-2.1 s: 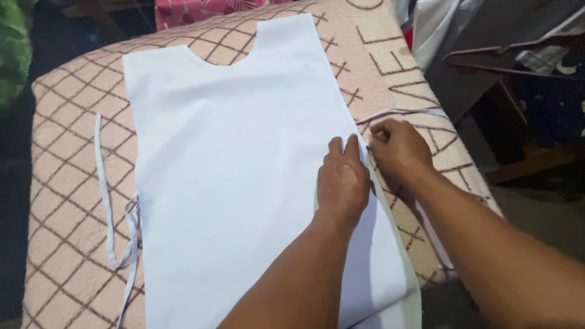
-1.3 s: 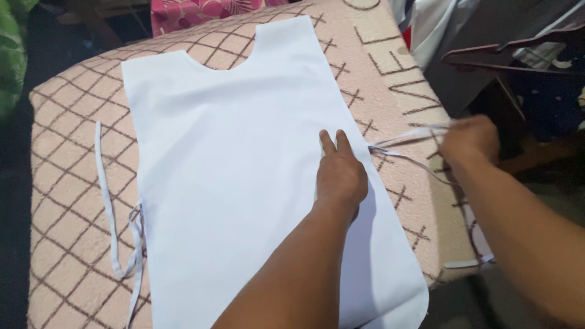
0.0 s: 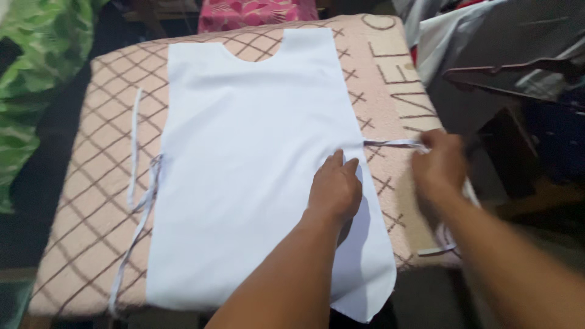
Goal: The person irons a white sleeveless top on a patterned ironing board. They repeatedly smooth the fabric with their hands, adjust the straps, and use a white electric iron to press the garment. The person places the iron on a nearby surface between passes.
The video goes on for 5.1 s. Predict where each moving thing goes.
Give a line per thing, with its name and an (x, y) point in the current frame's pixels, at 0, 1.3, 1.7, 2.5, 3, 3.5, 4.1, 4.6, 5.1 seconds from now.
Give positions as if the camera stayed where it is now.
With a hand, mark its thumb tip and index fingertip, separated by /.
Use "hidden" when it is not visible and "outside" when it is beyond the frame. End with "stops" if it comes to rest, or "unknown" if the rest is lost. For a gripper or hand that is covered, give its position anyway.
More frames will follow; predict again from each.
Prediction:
white sleeveless top with side ties: (263, 160) (228, 168) (217, 174) (239, 165) (223, 157) (199, 149) (211, 147) (208, 130) (220, 129)
left hand: (349, 176)/(352, 160) (62, 196)/(61, 193) (138, 200)/(136, 195) (158, 197)/(156, 193) (151, 198)/(152, 192) (138, 173)/(148, 171) (159, 95)/(159, 110) (179, 56)/(186, 62) (192, 65)/(192, 67)
right hand: (414, 154)/(419, 142) (161, 223)/(167, 205) (155, 227)/(167, 213) (165, 211)/(180, 194) (168, 198)/(193, 188) (145, 198)/(170, 190) (137, 147)/(160, 142) (137, 124)/(157, 115) (145, 121)/(163, 118)

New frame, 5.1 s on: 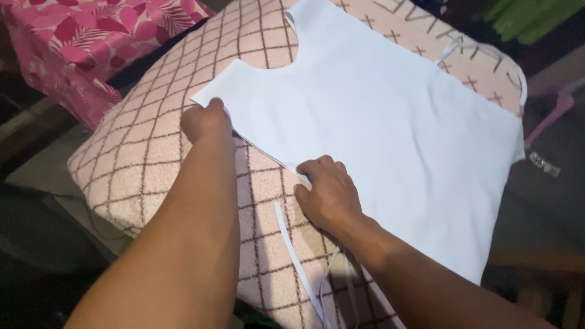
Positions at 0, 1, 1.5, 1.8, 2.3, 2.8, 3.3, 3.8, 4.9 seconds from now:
white sleeveless top with side ties: (382, 126) (412, 140) (440, 143) (440, 146) (425, 140) (409, 126) (410, 124) (423, 121) (432, 126)
left hand: (218, 107)/(217, 111) (366, 197)/(366, 167) (455, 260)/(447, 222) (457, 267)/(449, 227) (462, 242)/(441, 222) (507, 195)/(490, 171) (512, 196)/(500, 183) (482, 195)/(470, 191) (445, 246)/(435, 252)
right hand: (300, 187)/(302, 170) (447, 232)/(449, 224) (461, 239)/(459, 225) (458, 238)/(455, 224) (469, 208)/(462, 200) (495, 122)/(492, 116) (502, 106)/(503, 103) (502, 100)/(505, 101) (494, 102)/(500, 102)

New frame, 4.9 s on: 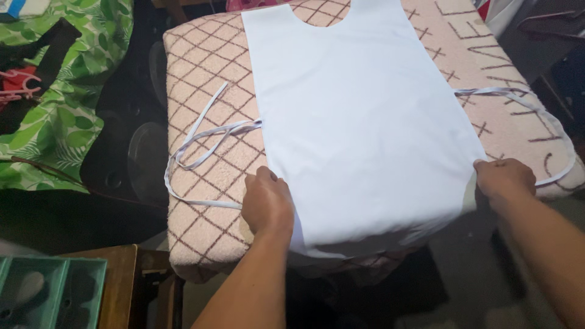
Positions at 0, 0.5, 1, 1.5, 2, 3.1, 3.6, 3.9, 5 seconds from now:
white sleeveless top with side ties: (360, 114) (358, 116) (359, 118) (359, 118) (361, 118) (360, 118) (358, 119) (362, 117) (275, 88)
left hand: (280, 181)/(272, 182) (275, 179)/(268, 182) (273, 176)/(267, 179) (274, 170)/(269, 176) (268, 175)/(267, 181) (329, 181)/(307, 149) (312, 168)/(290, 141) (294, 167)/(277, 143) (81, 131)/(111, 127)
right hand: (477, 164)/(491, 173) (388, 171)/(399, 157) (356, 188)/(357, 180) (360, 185)/(362, 182) (360, 186)/(364, 185) (386, 160)/(407, 135) (370, 147)/(389, 123) (325, 159)/(333, 134) (149, 105)/(137, 122)

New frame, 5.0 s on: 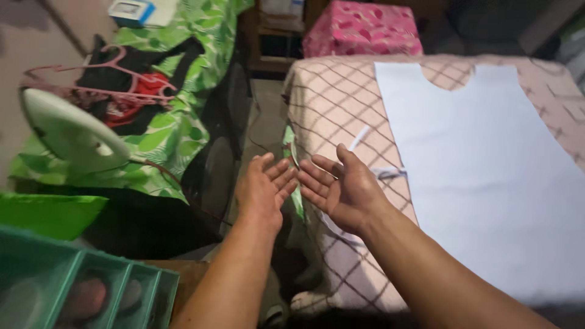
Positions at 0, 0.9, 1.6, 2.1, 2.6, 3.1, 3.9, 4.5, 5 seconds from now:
white electric iron: (71, 133) (71, 133) (95, 136) (134, 117) (246, 122) (325, 155) (416, 229) (459, 240) (505, 202)
left hand: (259, 158)/(272, 155) (101, 127)/(116, 128) (104, 113)/(101, 125) (134, 90)/(139, 98) (234, 96)/(250, 110) (330, 175)/(321, 150) (423, 250)/(426, 223) (431, 242)/(434, 221) (435, 239)/(430, 220)
right hand: (342, 148)/(313, 158) (180, 102)/(162, 123) (131, 100)/(127, 117) (146, 121)/(155, 113) (250, 134)/(259, 121) (335, 166)/(344, 160) (449, 253)/(452, 241) (499, 244)/(503, 221) (530, 191)/(548, 165)

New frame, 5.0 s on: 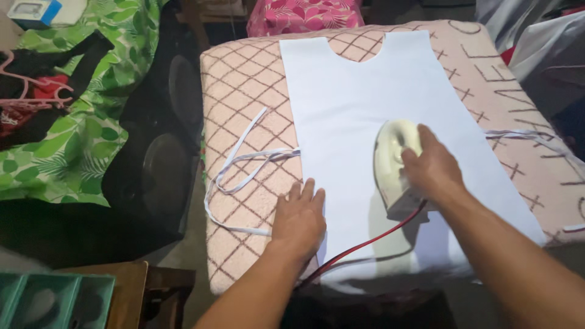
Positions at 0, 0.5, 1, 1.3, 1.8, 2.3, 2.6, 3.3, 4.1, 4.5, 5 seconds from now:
white electric iron: (399, 166) (402, 175) (397, 200) (468, 178) (371, 181) (386, 160) (371, 148) (363, 114) (326, 73) (314, 87) (324, 122)
left hand: (318, 213)/(318, 194) (333, 199)/(327, 168) (333, 200)/(328, 167) (336, 198)/(328, 165) (337, 180)/(338, 154) (327, 161)/(328, 137) (316, 165)/(313, 138) (307, 153)/(304, 130) (305, 143)/(296, 122) (306, 143)/(297, 122) (296, 142)/(290, 125)
right hand: (401, 153)/(419, 125) (410, 170)/(421, 139) (410, 198)/(422, 164) (477, 172)/(500, 144) (389, 175)/(397, 141) (390, 152)/(407, 120) (378, 140)/(391, 110) (366, 105)/(372, 77) (325, 60)/(324, 37) (316, 74)/(314, 48) (329, 110)/(327, 83)

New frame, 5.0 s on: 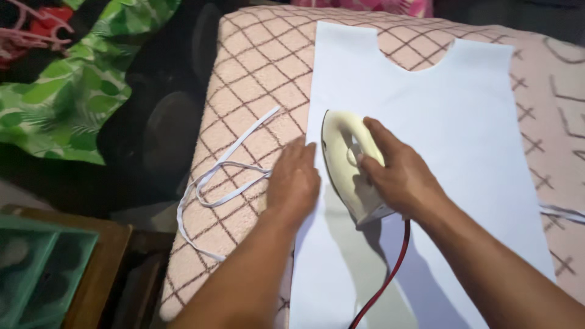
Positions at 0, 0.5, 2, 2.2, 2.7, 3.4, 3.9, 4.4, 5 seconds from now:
white electric iron: (353, 164) (305, 207) (309, 210) (297, 213) (266, 205) (247, 210) (260, 197) (263, 202) (253, 200)
left hand: (314, 171)/(313, 147) (263, 176)/(269, 176) (264, 171)/(265, 172) (257, 178)/(255, 178) (230, 178)/(229, 177) (215, 162)/(218, 166) (226, 157)/(230, 151) (231, 157)/(237, 159) (237, 148)/(239, 147)
right hand: (362, 154)/(370, 116) (315, 202)/(331, 162) (309, 204)/(336, 165) (297, 206)/(323, 169) (266, 200)/(297, 167) (242, 204)/(279, 174) (256, 193)/(295, 162) (265, 199)/(299, 170) (253, 196)/(290, 170)

